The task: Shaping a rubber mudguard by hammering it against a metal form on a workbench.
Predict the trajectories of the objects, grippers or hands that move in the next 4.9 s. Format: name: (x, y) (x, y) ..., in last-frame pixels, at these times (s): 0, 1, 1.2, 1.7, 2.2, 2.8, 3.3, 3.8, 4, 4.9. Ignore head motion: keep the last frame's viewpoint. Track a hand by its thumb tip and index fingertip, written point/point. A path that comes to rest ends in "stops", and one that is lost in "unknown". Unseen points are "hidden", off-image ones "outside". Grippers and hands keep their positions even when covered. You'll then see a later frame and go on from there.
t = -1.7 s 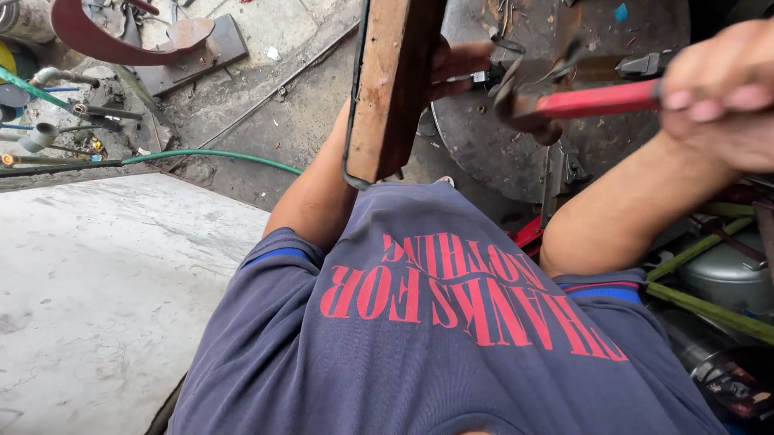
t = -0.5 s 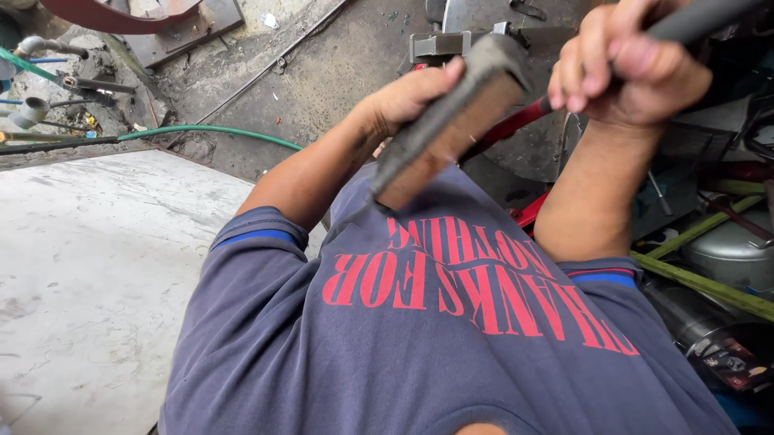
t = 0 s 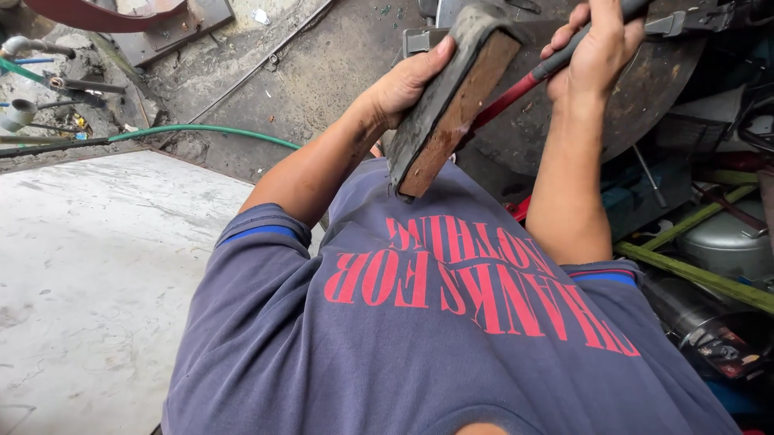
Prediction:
claw hammer with red and gray handle: (538, 74) (601, 109) (655, 128) (705, 144) (711, 106) (701, 157) (647, 173) (634, 202) (643, 195) (744, 105)
wooden block covered with black rubber: (453, 103) (476, 96) (472, 107) (526, 111) (518, 99) (518, 99) (518, 99) (518, 99) (518, 99) (547, 88)
left hand: (447, 44)/(475, 84) (493, 47)/(494, 73) (502, 91)/(470, 78) (569, 82)/(564, 61) (617, 133)/(597, 138) (380, 59)/(384, 70) (337, 82)/(331, 88) outside/(395, 6) (425, 60)/(423, 57) (536, 118)/(522, 78)
right hand: outside/(603, 4) (700, 52)/(655, 68) outside/(730, 91) outside outside outside outside/(742, 119) (763, 167)/(732, 165) (761, 158)/(744, 159) outside

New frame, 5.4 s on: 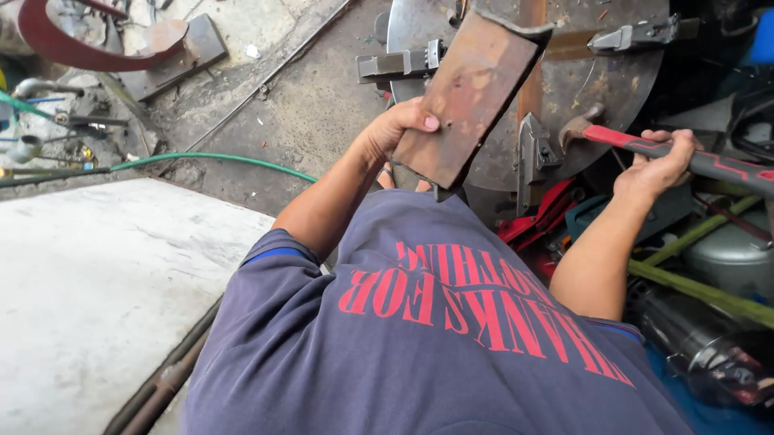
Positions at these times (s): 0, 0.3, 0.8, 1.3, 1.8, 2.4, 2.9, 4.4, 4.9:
claw hammer with red and gray handle: (641, 145) (645, 136) (638, 155) (622, 163) (602, 172) (636, 173) (707, 129) (719, 105) (733, 83)
wooden block covered with black rubber: (472, 99) (454, 73) (441, 132) (429, 134) (472, 125) (524, 149) (514, 147) (535, 92) (540, 88)
left hand: (433, 124)/(471, 101) (425, 90)/(449, 89) (422, 114)/(441, 119) (417, 88)/(451, 109) (455, 100)/(478, 117) (501, 127)/(541, 144) (500, 133)/(513, 144) (527, 95)/(514, 67) (534, 107)/(514, 68)
right hand: (687, 133)/(682, 141) (673, 119)/(675, 122) (670, 146)/(676, 150) (596, 163)/(580, 172) (618, 163)/(603, 158) (641, 157)/(622, 149) (704, 125)/(701, 112) outside outside

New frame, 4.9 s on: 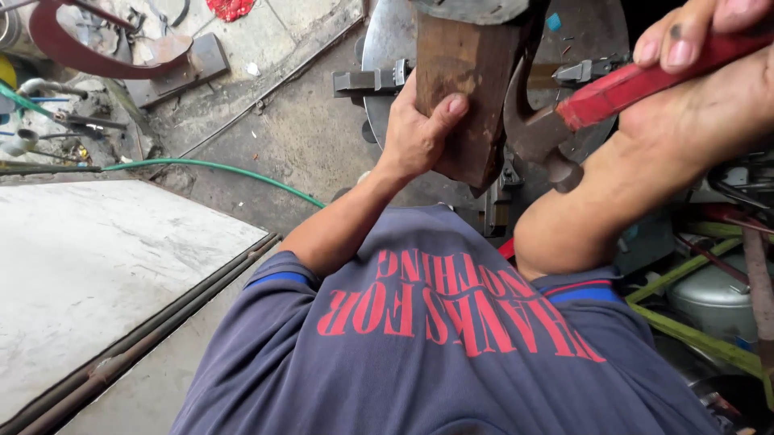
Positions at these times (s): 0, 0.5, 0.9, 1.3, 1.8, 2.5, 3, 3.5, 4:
claw hammer with red and gray handle: (635, 81) (639, 101) (609, 77) (630, 75) (599, 71) (580, 125) (518, 123) (554, 160) (566, 142)
wooden block covered with black rubber: (469, 85) (450, 76) (453, 76) (469, 85) (468, 106) (495, 161) (461, 143) (465, 148) (451, 153)
left hand: (460, 100)/(453, 69) (436, 78)/(438, 59) (444, 97)/(432, 66) (453, 100)/(453, 75) (466, 124)/(467, 106) (491, 169)/(499, 119) (455, 149)/(451, 113) (470, 161)/(462, 120) (453, 153)/(436, 122)
right hand: outside/(731, 19) (753, 67)/(737, 47) outside/(685, 27) outside/(753, 33) outside/(664, 24) (659, 60)/(626, 59) (575, 91)/(595, 100) (757, 224)/(712, 202) (771, 147)/(725, 142)

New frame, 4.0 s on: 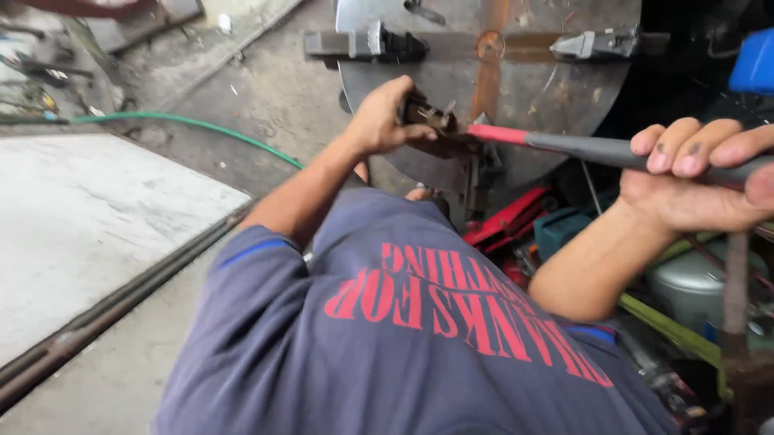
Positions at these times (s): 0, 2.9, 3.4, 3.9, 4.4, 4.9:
claw hammer with red and gray handle: (550, 141) hidden (569, 104) (586, 137) (590, 149) (605, 130)
left hand: (433, 138)/(417, 100) (450, 72)/(452, 60) (463, 78)/(461, 83) (281, 80)/(282, 91) outside (349, 140)/(347, 140)

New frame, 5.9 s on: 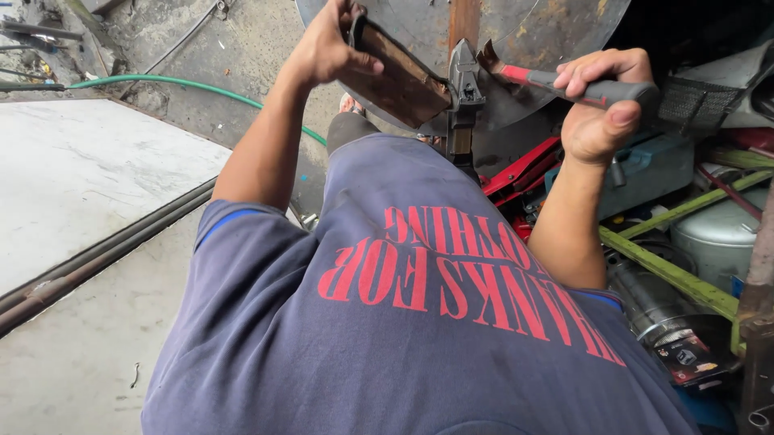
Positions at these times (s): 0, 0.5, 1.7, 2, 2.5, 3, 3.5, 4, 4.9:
claw hammer with red and gray handle: (550, 81) (552, 72) (507, 77) (515, 79) (554, 73) (568, 27) (429, 29) (302, 10) outside
wooden block covered with black rubber: (399, 75) (363, 82) (311, 85) (322, 75) (324, 75) (325, 69) (306, 40) (271, 20) (304, 32)
left hand: (382, 72)/(361, 16) (349, 107)/(353, 82) (263, 95)/(266, 46) (276, 92)/(271, 52) (270, 41)/(267, 45) (253, 61)/(282, 51) (207, 12)/(239, 14) outside/(221, 6) outside/(234, 23)
right hand: (629, 112)/(590, 77) (672, 79)/(617, 53) (546, 67)/(548, 75) (557, 66)/(555, 76) (571, 49)/(575, 52) outside/(568, 4) outside/(455, 7) outside outside

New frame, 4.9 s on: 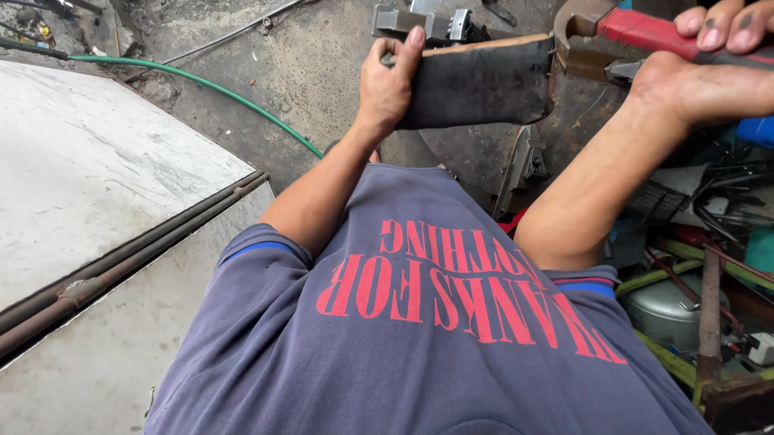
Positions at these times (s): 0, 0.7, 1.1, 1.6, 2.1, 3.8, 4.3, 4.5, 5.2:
claw hammer with red and gray handle: (683, 39) (563, 104) (583, 111) (591, 99) (597, 84) (600, 41) (599, 55) (582, 60) (560, 79)
wooden block covered with black rubber: (476, 85) (402, 117) (424, 88) (437, 53) (448, 22) hidden hidden hidden (425, 1)
left hand: (418, 32)/(402, 58) (376, 74)/(356, 94) (403, 36)/(377, 57) unknown
right hand: outside/(754, 41) (712, 75)/(699, 100) (670, 163)/(699, 125) (647, 169)/(674, 146) (671, 133)/(698, 134) (673, 84)/(710, 62) (699, 97)/(732, 87) (657, 121)/(693, 97) (609, 145)/(642, 139)

